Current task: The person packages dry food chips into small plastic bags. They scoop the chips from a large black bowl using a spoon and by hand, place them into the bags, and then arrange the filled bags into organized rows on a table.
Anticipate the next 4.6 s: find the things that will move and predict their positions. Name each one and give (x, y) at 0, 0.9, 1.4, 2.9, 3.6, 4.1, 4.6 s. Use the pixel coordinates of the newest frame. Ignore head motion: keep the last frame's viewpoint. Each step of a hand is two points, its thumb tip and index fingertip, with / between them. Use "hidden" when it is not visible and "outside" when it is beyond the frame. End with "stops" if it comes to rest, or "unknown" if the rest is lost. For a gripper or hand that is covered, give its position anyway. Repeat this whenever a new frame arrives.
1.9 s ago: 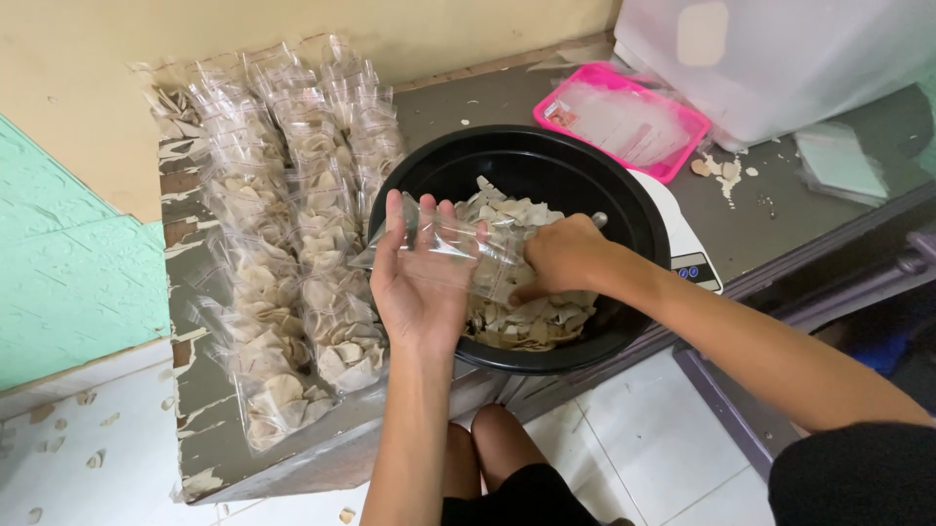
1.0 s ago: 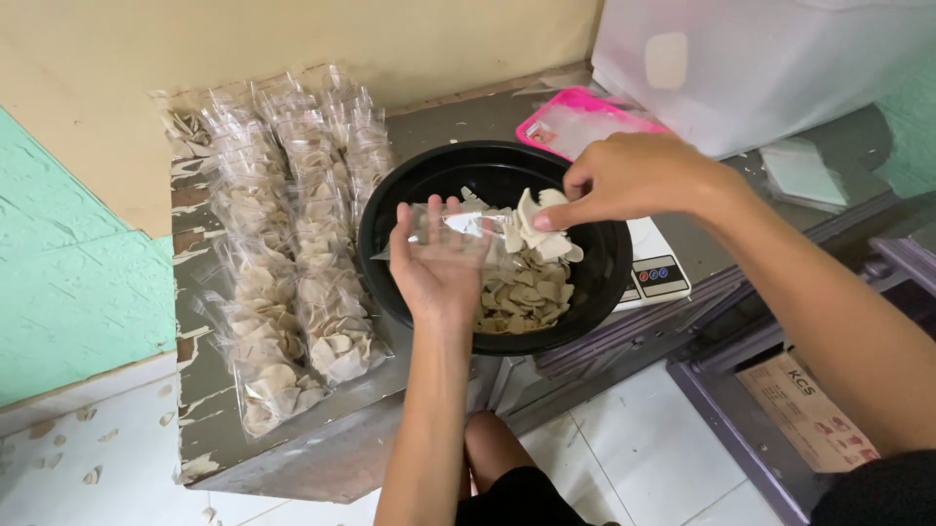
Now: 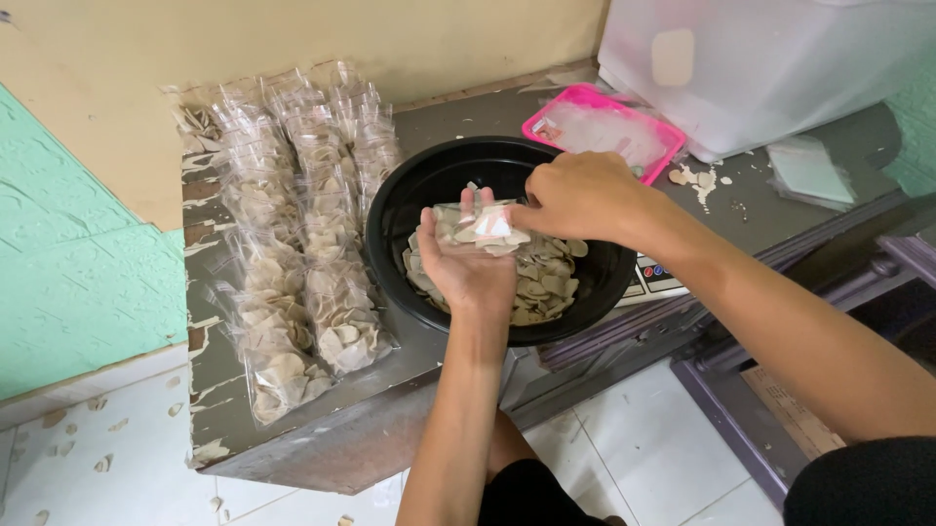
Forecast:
small clear plastic bag: (472, 229) (466, 235) (428, 227) (389, 227) stops
left hand: (426, 213)/(443, 208) (433, 217)/(441, 206) (361, 210)/(374, 195) (333, 210)/(343, 193) (335, 208)/(346, 192) (338, 211)/(349, 195) (330, 213)/(343, 196)
right hand: (510, 217)/(550, 224) (522, 234)/(531, 236) (567, 225)/(575, 227) (453, 289)/(476, 271) (453, 255)/(466, 256) (448, 269)/(473, 268) (454, 259)/(486, 258)

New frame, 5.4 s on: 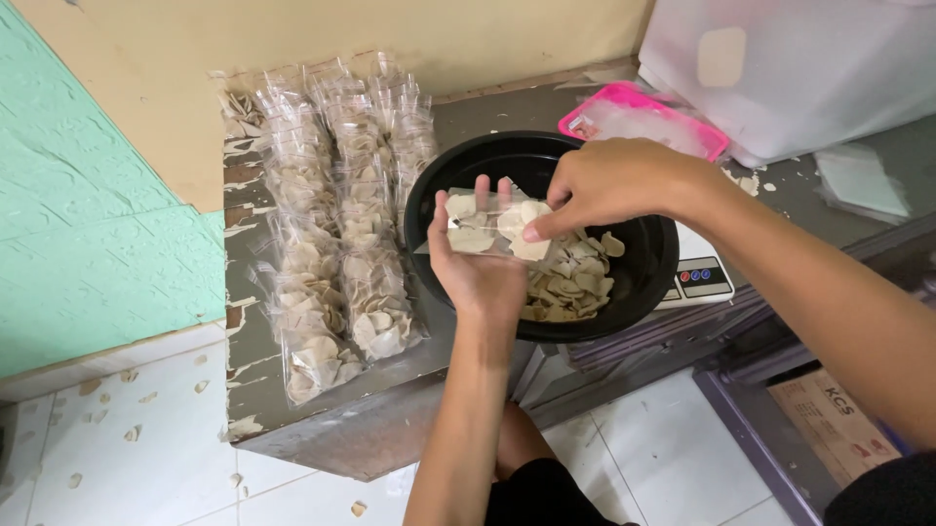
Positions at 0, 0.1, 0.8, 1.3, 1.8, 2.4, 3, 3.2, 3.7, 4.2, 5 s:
small clear plastic bag: (491, 226) (494, 226) (489, 227) (490, 231) (489, 227) (447, 222) (411, 232) (416, 228) (420, 224) (407, 223) (425, 221)
metal spoon: hidden hidden (562, 222) (561, 215) (559, 209) (568, 204) hidden hidden hidden hidden hidden
left hand: (440, 207)/(441, 194) (447, 211)/(449, 198) (432, 219)/(440, 200) (432, 219)/(444, 210) (440, 216)/(450, 198) (387, 214)/(396, 187) (351, 220)/(364, 192) (355, 217)/(368, 189) (359, 212)/(372, 184) (350, 213)/(364, 186) (368, 208)/(378, 191)
right hand: (533, 238)/(579, 236) (529, 235)/(577, 233) (601, 216)/(607, 226) (589, 211)/(614, 223) (593, 208)/(615, 222) (611, 191)/(620, 215) (507, 255)/(508, 259) (499, 254)/(505, 253) (480, 281)/(491, 276) (470, 278)/(489, 263) (544, 195)/(558, 195)

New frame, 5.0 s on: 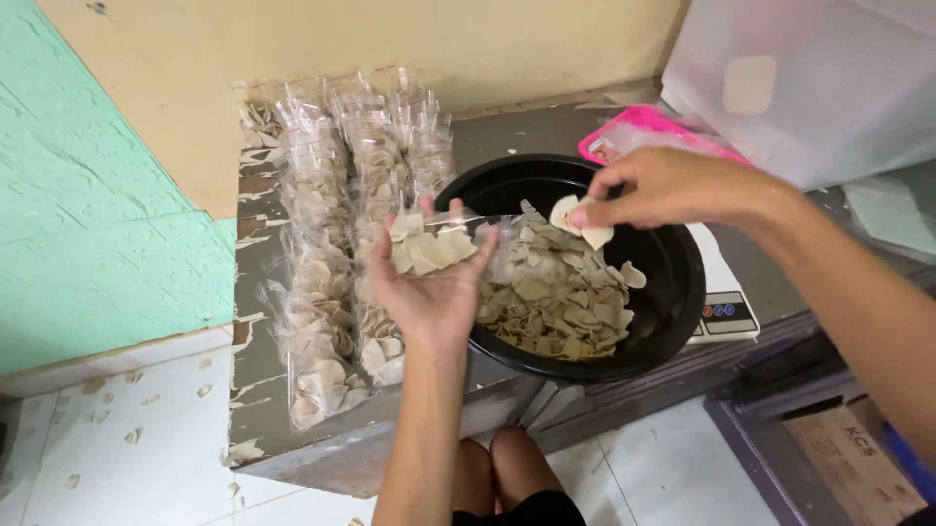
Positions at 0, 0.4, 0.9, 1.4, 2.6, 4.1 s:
small clear plastic bag: (442, 244) (495, 239) (486, 238) (486, 244) (465, 247) (577, 254)
left hand: (384, 230)/(395, 210) (450, 226)/(457, 213) (441, 231)/(450, 214) (442, 235)/(452, 215) (413, 260)/(437, 202) (533, 261)/(563, 218)
right hand: (570, 225)/(583, 224) (509, 232)/(555, 234) (596, 218)/(552, 209) (562, 258)/(520, 240) (526, 248)/(500, 232) (600, 225)/(584, 222)

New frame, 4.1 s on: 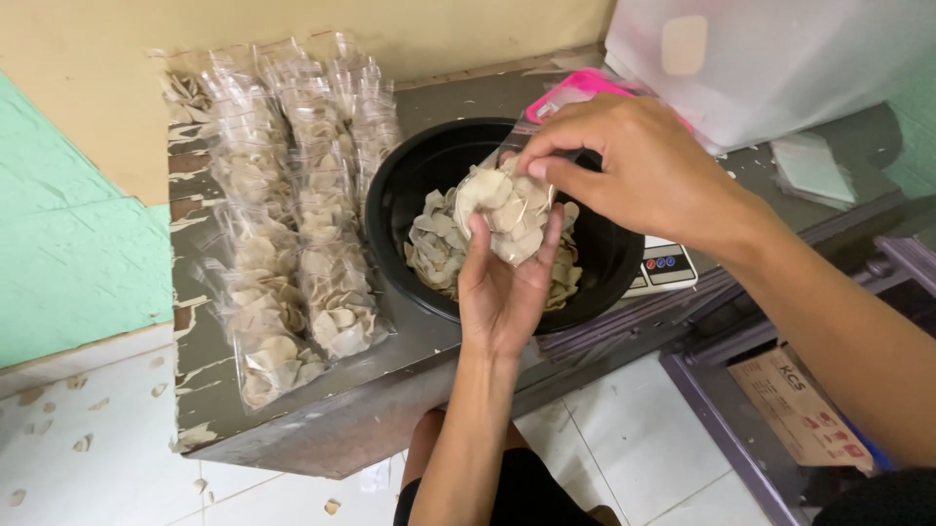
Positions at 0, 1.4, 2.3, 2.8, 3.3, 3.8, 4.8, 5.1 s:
small clear plastic bag: (506, 202) (633, 187) (645, 193) stops
metal spoon: hidden (572, 238) (572, 238) (572, 238) (572, 238) (572, 238) (490, 253) (543, 211)
left hand: (470, 217)/(499, 175) (473, 217)/(463, 186) (422, 236)/(442, 200) (415, 240)/(429, 205) (413, 243)/(426, 207) (416, 235)/(432, 203) (339, 283)/(337, 254) (329, 297)/(327, 269)
right hand: (529, 174)/(515, 172) (656, 177)/(648, 181) (746, 171)/(726, 158) (812, 206)/(806, 203) (816, 203)/(810, 203) (729, 191)/(703, 182) (524, 250)/(516, 251) (467, 262)/(498, 266)

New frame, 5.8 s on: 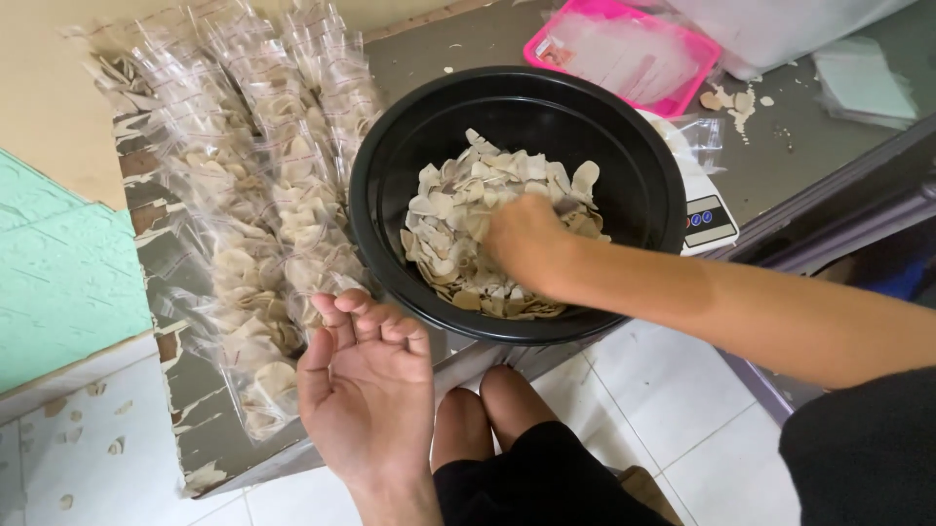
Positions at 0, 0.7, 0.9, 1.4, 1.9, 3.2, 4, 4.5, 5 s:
metal spoon: hidden hidden hidden (637, 163) (757, 118) (712, 120) (594, 225) (580, 236) (584, 221)
left hand: (325, 336)/(319, 306) (329, 327)/(322, 296) (335, 320)/(328, 289) (400, 287)/(399, 257) (445, 266)/(445, 235) (455, 254)/(456, 225) (453, 224)/(454, 198) stops
right hand: (538, 251)/(542, 238) (466, 286)/(546, 266) (475, 257)/(553, 240) (598, 148)/(634, 208) (727, 101)/(729, 153) (739, 119)/(742, 129) (615, 203)/(600, 219) (619, 190)/(611, 208) (684, 97)/(687, 117)

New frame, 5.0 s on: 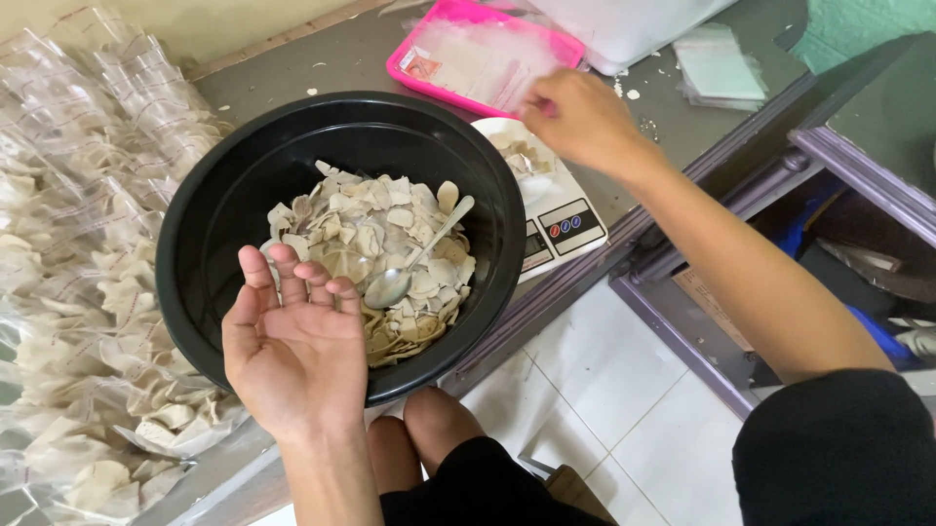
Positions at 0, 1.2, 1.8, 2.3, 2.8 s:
small clear plastic bag: (522, 156) (523, 149) (547, 98) hidden hidden
left hand: (254, 289)/(250, 259) (253, 288)/(248, 260) (270, 271)/(274, 235) (392, 322)/(453, 261) outside/(145, 420)
right hand: (523, 109)/(531, 128) (526, 132)/(529, 143) (581, 43)/(583, 47) (493, 172)/(503, 147) outside/(192, 503)

